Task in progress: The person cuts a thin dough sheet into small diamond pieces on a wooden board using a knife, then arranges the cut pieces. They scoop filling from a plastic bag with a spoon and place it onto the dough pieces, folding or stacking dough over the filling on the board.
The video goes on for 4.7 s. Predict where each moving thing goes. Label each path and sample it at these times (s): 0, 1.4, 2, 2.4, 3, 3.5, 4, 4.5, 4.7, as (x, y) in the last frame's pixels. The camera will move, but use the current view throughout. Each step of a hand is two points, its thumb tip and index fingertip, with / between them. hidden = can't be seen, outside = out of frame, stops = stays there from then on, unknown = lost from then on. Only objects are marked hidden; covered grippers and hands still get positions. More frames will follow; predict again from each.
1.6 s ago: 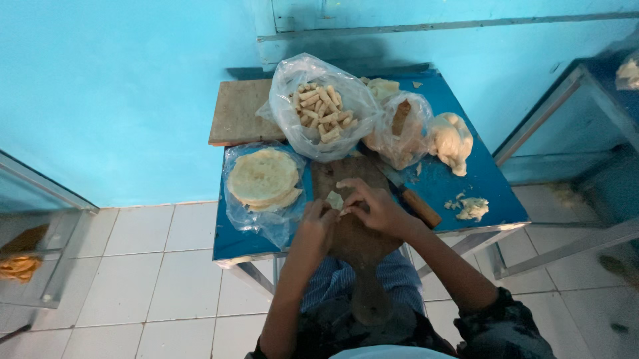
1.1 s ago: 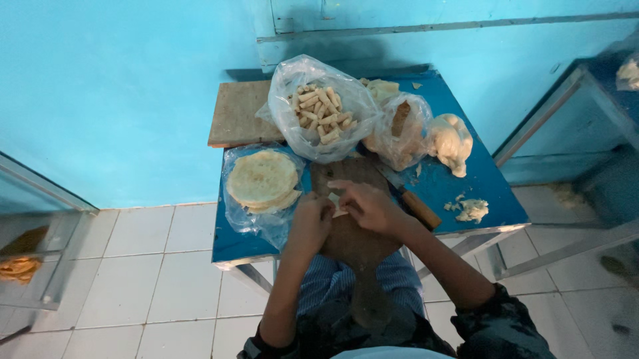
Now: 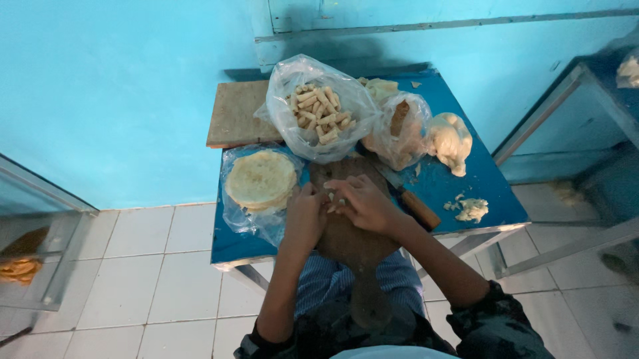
stack of round dough sheets: (261, 178) (265, 174) (264, 167) (261, 166) (260, 179) stops
stack of cut dough wrappers: (284, 200) (284, 200) (273, 197) (277, 192) (334, 199) (337, 223) (341, 220) (306, 221) (309, 221)
thin diamond dough piece: hidden hidden hidden hidden hidden hidden hidden (360, 170) (350, 186)
left hand: (325, 207)/(327, 202) (282, 198)/(276, 177) (260, 170)/(258, 172) (253, 169)/(252, 170) (330, 216)/(323, 203) (337, 224)/(333, 223) (338, 226)/(334, 225) (292, 224)/(293, 224) (299, 225)/(298, 228)
right hand: (339, 210)/(327, 184) (346, 129)/(349, 97) (286, 195)/(286, 178) (283, 191)/(285, 164) (352, 201)/(369, 180) (348, 230)/(361, 196) (356, 222)/(369, 192) (362, 183)/(364, 165) (353, 205)/(356, 172)

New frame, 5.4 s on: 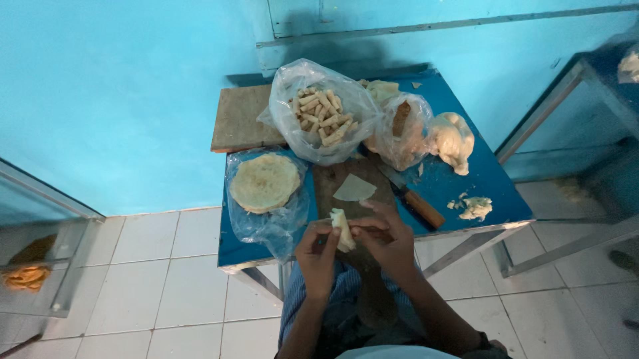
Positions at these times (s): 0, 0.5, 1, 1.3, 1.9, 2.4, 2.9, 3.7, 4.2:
stack of cut dough wrappers: (341, 229) (345, 226) (322, 228) (308, 227) (331, 226) (343, 226) (342, 226) (314, 229) (348, 233)
thin diamond dough piece: hidden hidden (390, 199) (353, 193) (357, 202) stops
left hand: (337, 230)/(335, 231) (347, 234)/(334, 227) (314, 230)/(309, 223) (301, 231)/(295, 224) (327, 229)/(321, 222) (345, 235)/(336, 227) (346, 235)/(337, 226) (306, 233)/(302, 228) (348, 240)/(341, 231)
right hand: (354, 233)/(364, 202) (359, 231)/(367, 201) (410, 195)/(411, 182) (367, 202)/(366, 190) (366, 228)/(362, 203) (354, 240)/(362, 204) (356, 237)/(362, 203) (368, 227)/(366, 220) (353, 247)/(361, 213)

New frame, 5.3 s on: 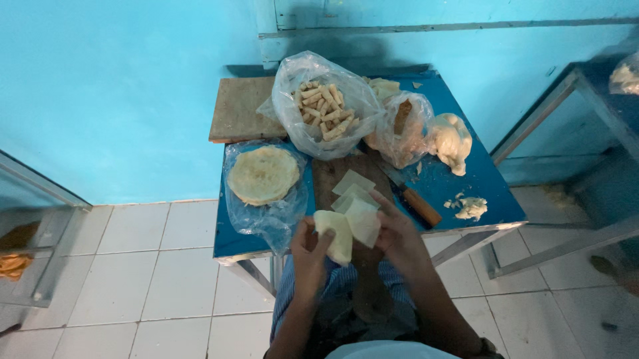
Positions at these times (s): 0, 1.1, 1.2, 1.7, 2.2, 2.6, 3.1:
stack of cut dough wrappers: (334, 235) (322, 237) (336, 239) (347, 239) (324, 242) (306, 227) (282, 194)
thin diamond dough piece: hidden hidden hidden hidden (392, 214) (372, 213) (374, 232)
left hand: (332, 232)/(324, 225) (320, 237)/(315, 229) (335, 239)/(330, 230) (349, 242)/(342, 232) (319, 235)/(319, 228) (297, 220)/(290, 215) (362, 234)/(361, 221)
right hand: (383, 212)/(374, 193) (358, 242)/(357, 215) (357, 257)/(362, 224) (362, 242)/(376, 205) (402, 211)/(414, 182) (379, 209)/(389, 178) (374, 227)/(377, 185)

